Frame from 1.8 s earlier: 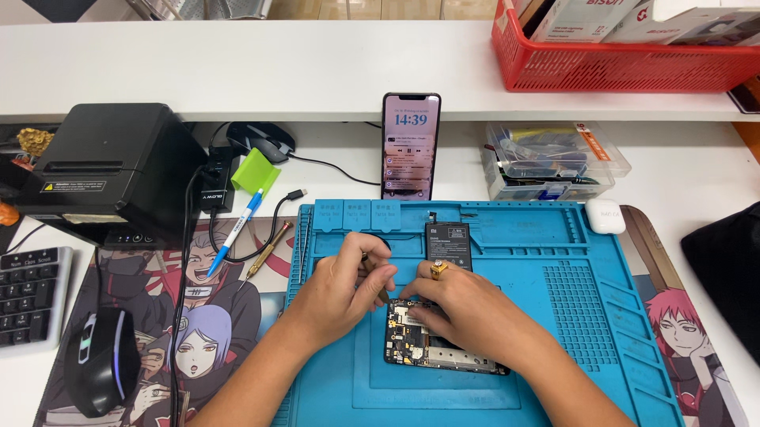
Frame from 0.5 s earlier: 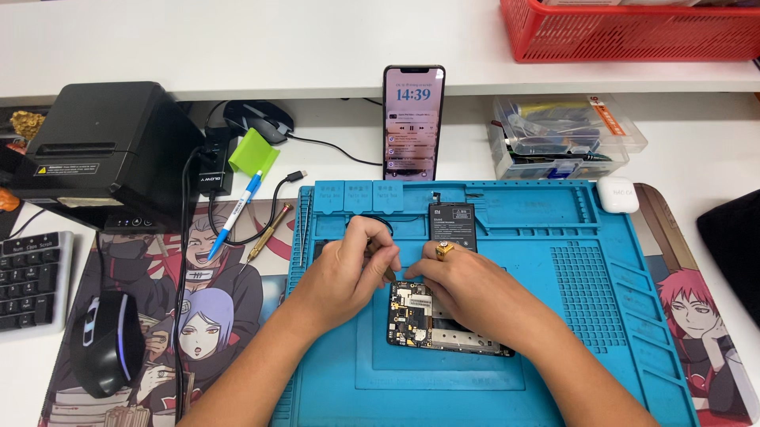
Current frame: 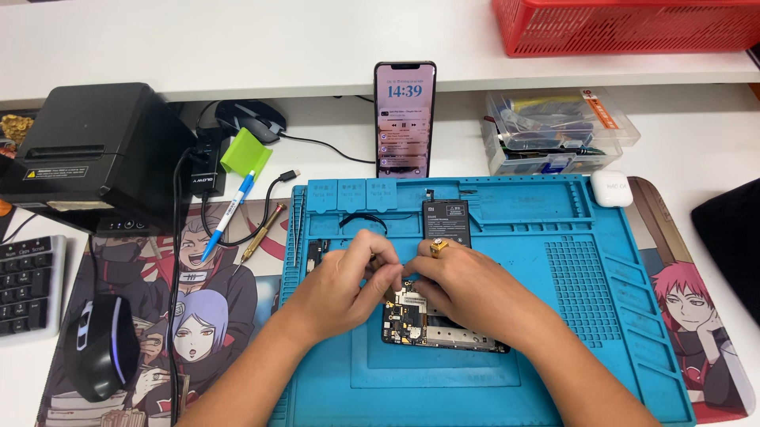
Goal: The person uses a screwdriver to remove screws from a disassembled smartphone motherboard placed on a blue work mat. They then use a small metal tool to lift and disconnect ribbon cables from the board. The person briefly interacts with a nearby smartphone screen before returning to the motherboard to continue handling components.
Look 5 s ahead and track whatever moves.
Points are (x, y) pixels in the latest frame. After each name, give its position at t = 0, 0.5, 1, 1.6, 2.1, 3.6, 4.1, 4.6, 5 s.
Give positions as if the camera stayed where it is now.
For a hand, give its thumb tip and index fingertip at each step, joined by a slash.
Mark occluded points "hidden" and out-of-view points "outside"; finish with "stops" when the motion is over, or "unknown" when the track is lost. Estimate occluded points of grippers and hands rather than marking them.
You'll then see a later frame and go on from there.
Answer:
brass precision screwdriver: (380, 273) hidden hidden hidden hidden (430, 303) hidden hidden hidden
left hand: (398, 264)/(396, 262) (421, 300)/(412, 292) (435, 318)/(429, 313) (439, 329)/(475, 309) (438, 321)/(474, 303) (424, 315)/(464, 287) (429, 319)/(463, 287) (440, 320)/(465, 292) (427, 316)/(471, 288)
right hand: (423, 285)/(421, 286) (415, 281)/(425, 291) (427, 286)/(417, 294) (429, 288)/(414, 291) (435, 283)/(428, 297) (438, 291)/(438, 301) (443, 283)/(432, 296) (433, 285)/(431, 292) (437, 288)/(428, 295)

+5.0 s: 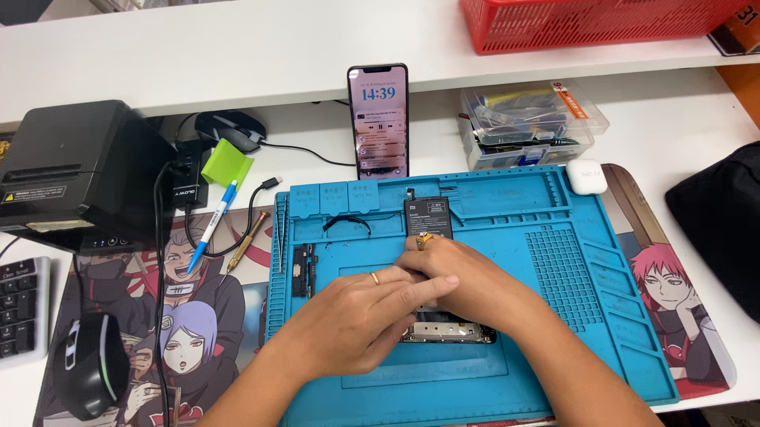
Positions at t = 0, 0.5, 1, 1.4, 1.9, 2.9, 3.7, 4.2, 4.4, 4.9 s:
brass precision screwdriver: hidden hidden (404, 287) (302, 212) (322, 210) (376, 259) hidden hidden hidden hidden
left hand: (409, 311)/(448, 281) (414, 318)/(448, 280) (410, 311)/(424, 254) (319, 221)/(312, 205) (333, 217)/(332, 214) (386, 268)/(387, 230) (397, 301)/(409, 293) (391, 319)/(403, 300) (372, 330)/(390, 310) (393, 335)/(407, 317)

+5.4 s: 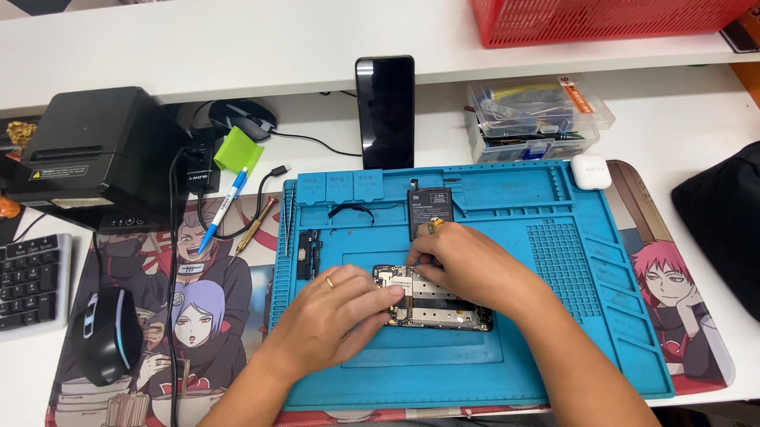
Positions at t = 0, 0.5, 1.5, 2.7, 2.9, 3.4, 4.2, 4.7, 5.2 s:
brass precision screwdriver: hidden hidden (342, 274) (353, 302) (372, 314) (373, 312) hidden hidden hidden
left hand: (387, 314)/(397, 291) (374, 306)/(394, 279) (358, 285)/(320, 230) (363, 317)/(340, 273) (381, 331)/(369, 294) (381, 331)/(370, 292) (394, 327)/(390, 302) (377, 323)/(394, 300) (381, 326)/(389, 301)

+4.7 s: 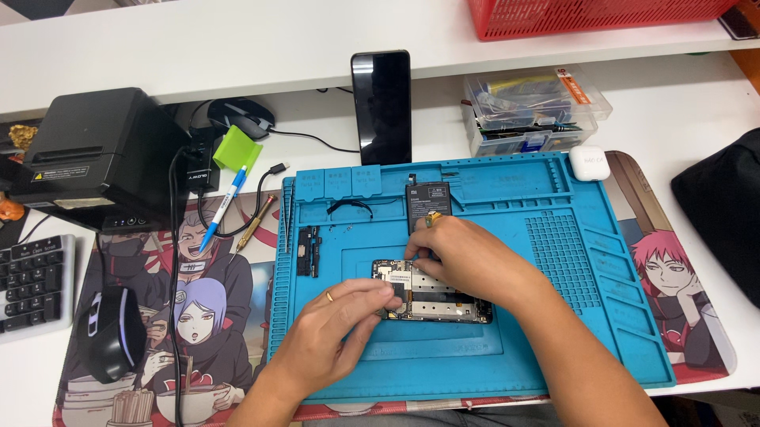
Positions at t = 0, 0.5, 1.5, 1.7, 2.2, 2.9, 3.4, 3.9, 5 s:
brass precision screwdriver: hidden hidden hidden hidden (295, 243) (308, 211) (288, 216) (269, 214) (274, 214)
left hand: (375, 315)/(391, 291) (379, 318)/(386, 293) (383, 321)/(385, 293) (382, 320)/(383, 290) (311, 246)/(307, 236) (321, 215)/(318, 210) (308, 219)/(302, 212) (281, 213)/(280, 204) (288, 217)/(288, 208)
right hand: (420, 261)/(409, 263) (419, 260)/(410, 262) (422, 261)/(411, 263) (419, 262)/(412, 264) (386, 313)/(382, 299) (385, 321)/(394, 310) (391, 324)/(393, 314) (379, 268)/(384, 275) (370, 227)/(371, 225)

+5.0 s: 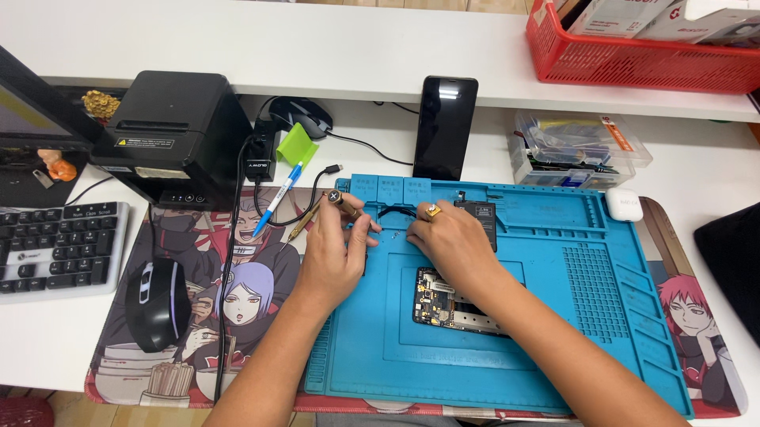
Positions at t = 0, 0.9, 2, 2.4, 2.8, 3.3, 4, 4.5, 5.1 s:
brass precision screwdriver: (349, 210) (353, 210) (406, 250) (409, 309) (404, 279) (406, 302) (399, 252) (395, 245) (397, 266)
left hand: (362, 214)/(361, 205) (366, 215)/(365, 207) (419, 259)/(419, 248) (419, 296)/(425, 287) (424, 284)/(419, 273) (417, 295)/(423, 289) (417, 257)/(409, 249) (414, 252)/(402, 244) (419, 271)/(406, 264)
right hand: (417, 235)/(418, 234) (414, 230)/(414, 228) (444, 299)/(449, 269) (436, 303)/(440, 272) (436, 305)/(440, 272) (436, 305)/(440, 273) (441, 304)/(445, 272) stops

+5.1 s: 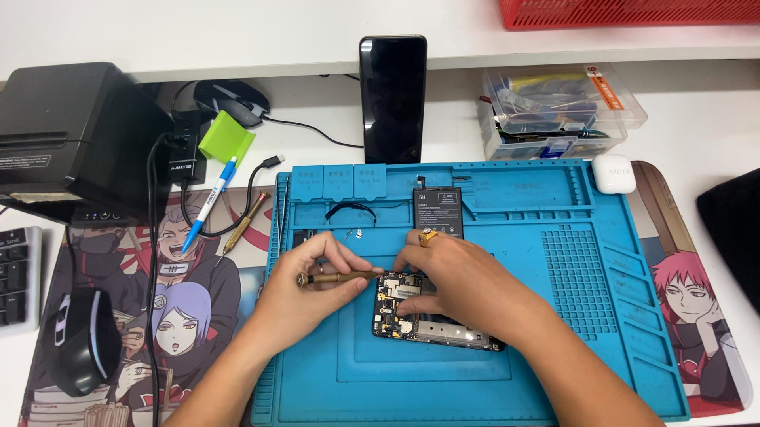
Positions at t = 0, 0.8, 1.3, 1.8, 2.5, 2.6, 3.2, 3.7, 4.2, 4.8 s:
brass precision screwdriver: (341, 278) (336, 264) (339, 261) (359, 281) (342, 269) (339, 267) (316, 260) (341, 177) (363, 236) (368, 247)
disassembled smartphone: (437, 311) (437, 313) (435, 313) (436, 313) (431, 308) (432, 308) (431, 310) (442, 331) (445, 274) (448, 276)
left hand: (367, 281)/(352, 274) (372, 263)/(351, 262) (365, 268)/(349, 261) (383, 298)/(369, 284) (368, 281)/(352, 269) (363, 277)/(349, 265) (340, 263)/(327, 261) (356, 184)/(364, 200) (381, 246)/(378, 239) (378, 256)/(378, 245)
right hand: (401, 315)/(408, 274) (399, 286)/(406, 274) (404, 264)/(403, 262) (401, 265)/(399, 262) (433, 347)/(406, 271) (431, 344)/(408, 272) (427, 351)/(403, 255) (404, 318)/(414, 295) (417, 232)/(416, 226) (419, 233)/(419, 225)

